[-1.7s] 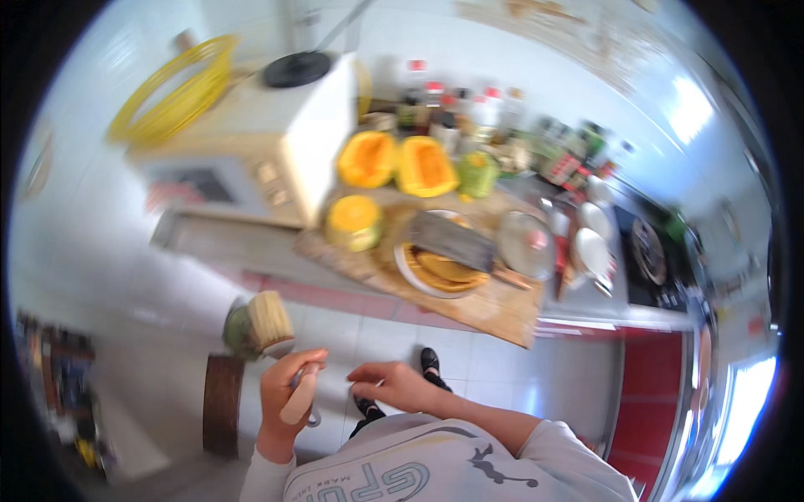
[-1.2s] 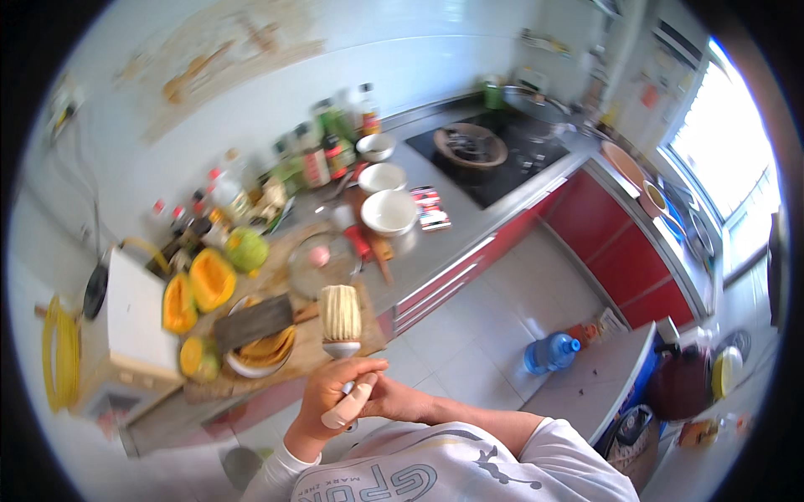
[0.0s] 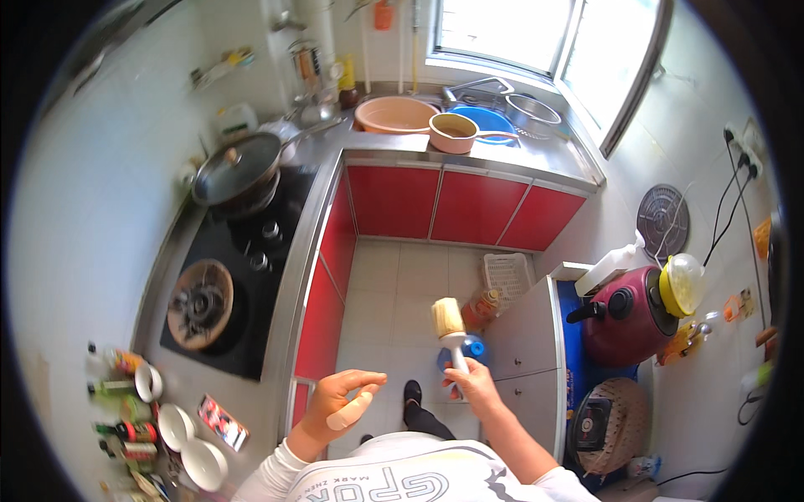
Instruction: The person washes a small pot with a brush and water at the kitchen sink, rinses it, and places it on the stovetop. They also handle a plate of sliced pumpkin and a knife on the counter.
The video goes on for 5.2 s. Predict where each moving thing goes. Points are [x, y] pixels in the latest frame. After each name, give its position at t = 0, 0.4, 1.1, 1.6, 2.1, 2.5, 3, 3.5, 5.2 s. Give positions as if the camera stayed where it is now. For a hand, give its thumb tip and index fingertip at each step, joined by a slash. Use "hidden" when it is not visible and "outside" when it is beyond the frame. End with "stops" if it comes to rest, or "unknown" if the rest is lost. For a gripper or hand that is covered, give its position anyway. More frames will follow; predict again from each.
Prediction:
dish brush with white handle: [452, 336] [503, 260] [525, 166] [472, 116] [506, 119] [494, 146] [487, 152] [480, 160] [468, 135]
small pink saucepan: [452, 132] [452, 132] [452, 132] [452, 132] [451, 152] [451, 155] [451, 152] [451, 154] [453, 136]
left hand: [373, 391]/[384, 379] [446, 274]/[458, 268] [457, 165]/[463, 166] [432, 135]/[438, 135] [436, 132]/[441, 132] [447, 130]/[450, 129] [448, 138]/[452, 139] [443, 143]/[448, 145] [434, 144]/[440, 145]
right hand: [444, 370]/[445, 366] [494, 292]/[496, 289] [515, 183]/[516, 182] [488, 125]/[487, 118] [509, 134]/[509, 133] [502, 154]/[504, 156] [476, 161]/[482, 166] [463, 159]/[464, 171] [482, 136]/[476, 134]

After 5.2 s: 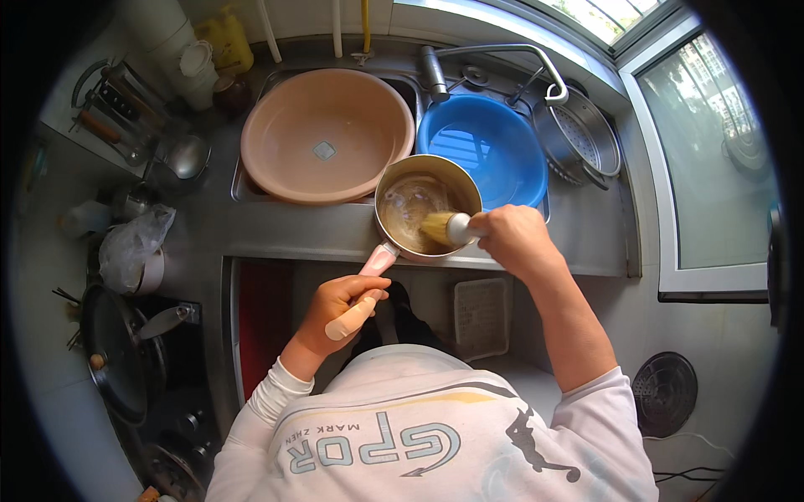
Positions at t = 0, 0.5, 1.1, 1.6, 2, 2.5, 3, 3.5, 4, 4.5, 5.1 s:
dish brush with white handle: [457, 228] [460, 202] [451, 211] [456, 203] [444, 172] [455, 189] [455, 205] [451, 218] [432, 227] [397, 212] [422, 165]
small pink saucepan: [427, 207] [420, 205] [413, 203] [418, 203] [419, 201] [421, 201] [415, 201] [410, 202] [408, 203] [410, 203] [418, 201]
left hand: [378, 295]/[390, 287] [370, 291]/[380, 279] [372, 285]/[380, 270] [370, 282]/[378, 269] [371, 278]/[380, 266] [373, 274]/[382, 260] stops
right hand: [484, 242]/[474, 226] [483, 196]/[482, 199] [472, 202]/[470, 205] [473, 193]/[473, 197] [454, 167]/[456, 169] [467, 178]/[466, 177] [465, 190]/[467, 194] [464, 204]/[464, 205] [444, 207]/[447, 211] [422, 200]/[422, 202] [441, 158]/[439, 160]

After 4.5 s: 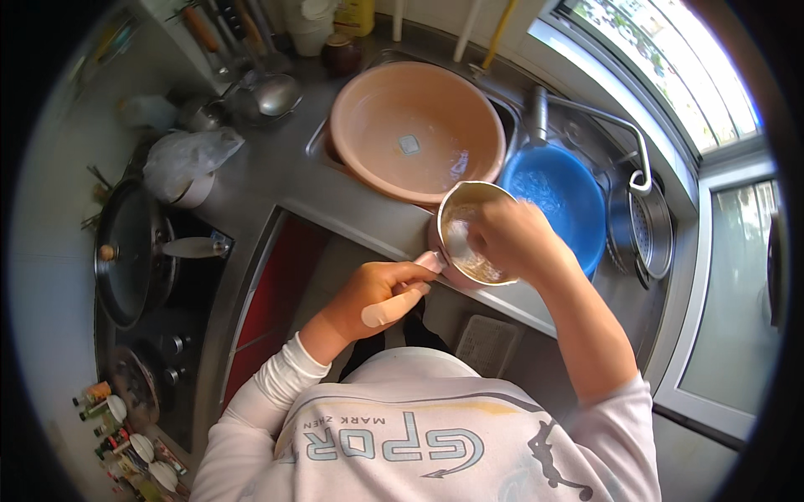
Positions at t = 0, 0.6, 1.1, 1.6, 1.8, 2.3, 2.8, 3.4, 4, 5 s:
dish brush with white handle: [460, 235] [499, 199] [511, 230] [478, 249] [498, 226] [479, 253] [470, 244] [466, 198] [458, 244] [515, 249]
right hand: [488, 233]/[487, 235] [519, 201]/[516, 201] [525, 226]/[523, 226] [508, 241]/[502, 239] [520, 231]/[517, 228] [504, 249]/[497, 247] [499, 240]/[495, 240] [500, 209]/[500, 210] [487, 247]/[485, 246] [534, 245]/[537, 246]

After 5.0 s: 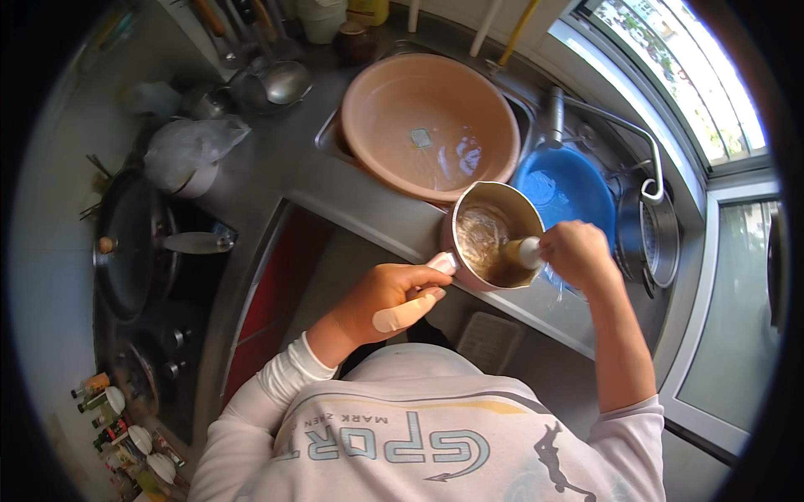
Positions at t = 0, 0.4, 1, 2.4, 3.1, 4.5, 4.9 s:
dish brush with white handle: [526, 252] [507, 203] [528, 230] [504, 202] [528, 237] [613, 290] [619, 295]
left hand: [435, 295]/[444, 283] [430, 297]/[441, 286] [431, 297]/[443, 286] [439, 301]/[448, 288] [438, 300]/[450, 287] [422, 299]/[436, 293] [421, 304]/[437, 298]
right hand: [546, 250]/[548, 251] [528, 210]/[526, 207] [542, 237]/[540, 236] [520, 206]/[522, 208] [546, 235]/[546, 237] [597, 308]/[610, 303] [555, 311]/[546, 314]

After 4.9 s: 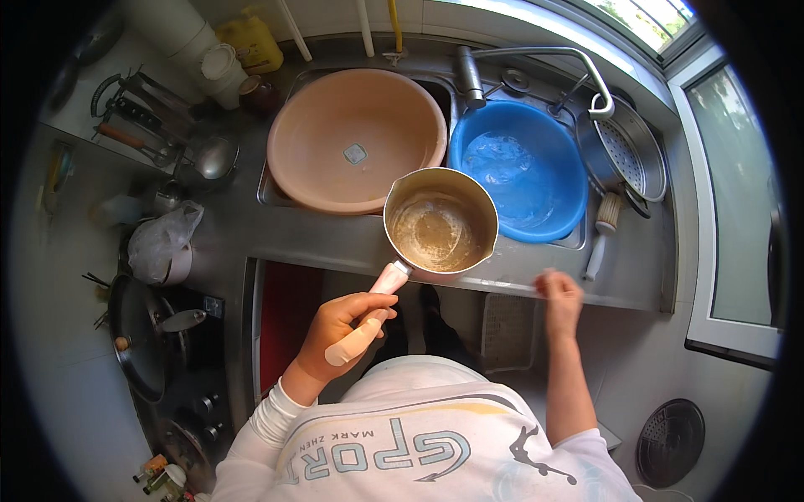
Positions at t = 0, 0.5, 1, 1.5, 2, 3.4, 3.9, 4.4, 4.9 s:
small pink saucepan: [440, 221] [441, 226] [401, 170] [352, 112] [375, 124] [374, 103] [389, 120] [387, 110] [415, 105]
left hand: [379, 314]/[394, 303] [373, 330]/[392, 319] [290, 303]/[303, 288] [266, 302]/[277, 286] [280, 304]/[286, 286] [289, 303]/[296, 285] [288, 309]/[294, 291] [292, 304]/[302, 287] [304, 296]/[315, 279]
right hand: [543, 272]/[537, 278] [401, 292]/[388, 291] [421, 261]/[425, 270] [380, 172]/[391, 177] [394, 178]/[405, 182] [396, 163]/[407, 168] [406, 181]/[415, 185] [400, 174]/[412, 178] [429, 170]/[437, 177]

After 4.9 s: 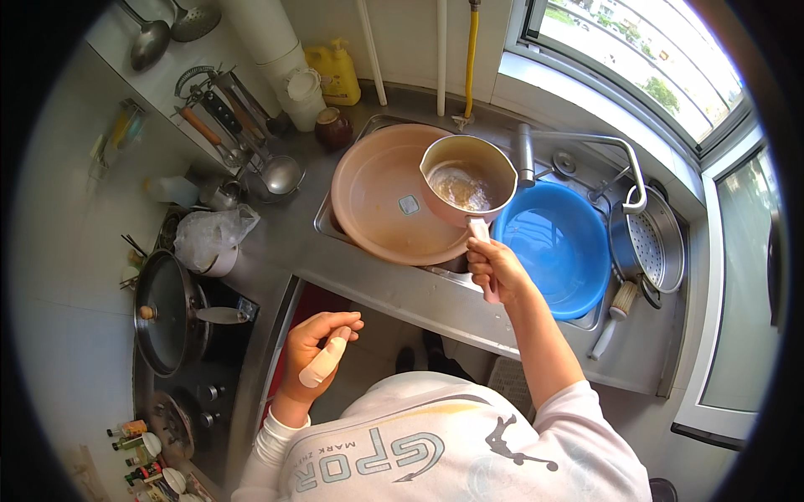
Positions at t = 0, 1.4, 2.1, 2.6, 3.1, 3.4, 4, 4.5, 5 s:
small pink saucepan: [467, 178] [605, 190] [665, 186] [671, 164] [584, 256] [588, 248] [591, 238] [597, 231] [598, 227]
left hand: [345, 330]/[357, 317] [377, 317]/[391, 308] [384, 314]/[397, 304] [383, 319]/[393, 309] [414, 251]/[426, 247] [487, 198]/[495, 199] [561, 157]/[562, 160] [561, 175]/[559, 176] [555, 184]/[556, 184]
right hand: [470, 240]/[475, 247] [586, 266]/[589, 272] [644, 262]/[653, 262] [659, 254]/[673, 259] [568, 325]/[567, 331] [572, 311]/[564, 314] [585, 305]/[578, 309] [591, 297]/[583, 300] [595, 296]/[587, 297]

